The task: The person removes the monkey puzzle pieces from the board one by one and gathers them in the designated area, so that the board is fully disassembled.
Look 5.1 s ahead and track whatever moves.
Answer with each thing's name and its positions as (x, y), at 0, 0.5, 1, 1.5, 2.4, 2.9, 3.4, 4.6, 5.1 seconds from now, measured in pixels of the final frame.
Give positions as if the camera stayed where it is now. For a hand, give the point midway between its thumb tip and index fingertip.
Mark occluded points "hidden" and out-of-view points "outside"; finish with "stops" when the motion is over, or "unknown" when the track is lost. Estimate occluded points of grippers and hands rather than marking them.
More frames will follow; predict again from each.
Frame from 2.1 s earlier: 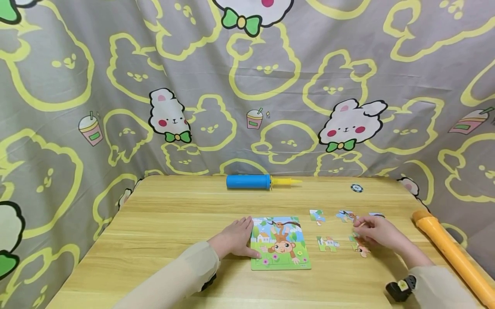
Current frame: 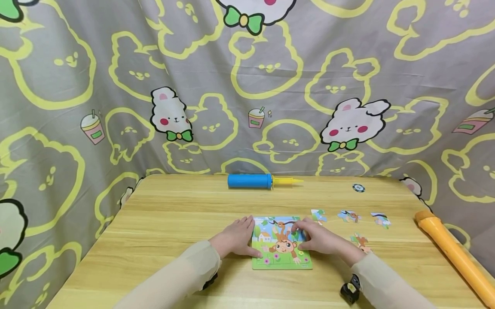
blue-green puzzle piece with monkey ear: (295, 238) (296, 238) (294, 238) (323, 230) (394, 246) stops
right hand: (296, 242) (297, 246) (301, 242) (329, 228) (401, 241) unknown

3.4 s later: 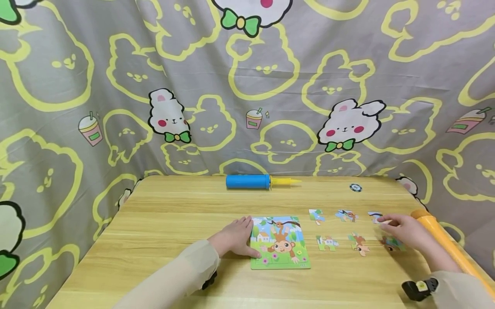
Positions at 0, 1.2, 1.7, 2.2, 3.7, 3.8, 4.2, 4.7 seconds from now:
green corner puzzle piece with yellow flower: (263, 257) (263, 257) (263, 257) (263, 257) (264, 251) (265, 250) (308, 256) (337, 282)
right hand: (381, 225) (268, 252) (263, 254) (263, 256) (273, 244) (276, 245) (318, 254) (344, 277)

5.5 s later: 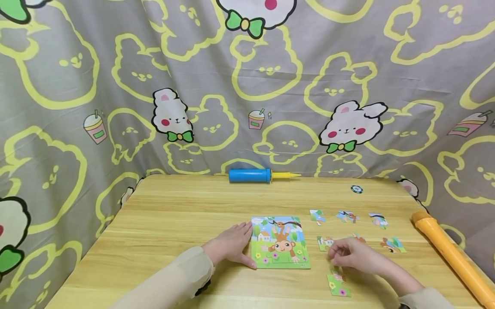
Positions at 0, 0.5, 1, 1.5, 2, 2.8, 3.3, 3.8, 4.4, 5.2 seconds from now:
green puzzle piece with pink flower: (281, 257) (281, 257) (281, 257) (281, 257) (281, 257) (283, 254) (288, 247) (332, 252) (349, 264) (374, 283)
right hand: (332, 263) (297, 253) (287, 256) (286, 258) (287, 258) (289, 250) (296, 244) (342, 248) unknown

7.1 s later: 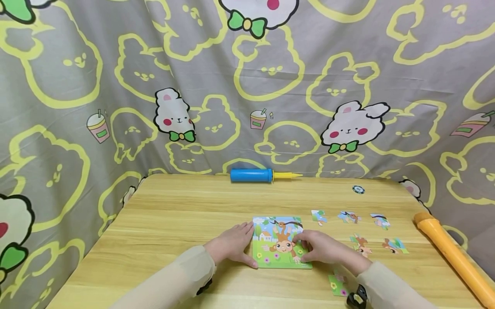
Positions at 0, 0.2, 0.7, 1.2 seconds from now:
green corner puzzle piece with monkey hand: (299, 255) (299, 255) (299, 253) (308, 248)
right hand: (296, 254) (297, 254) (300, 249) (317, 244)

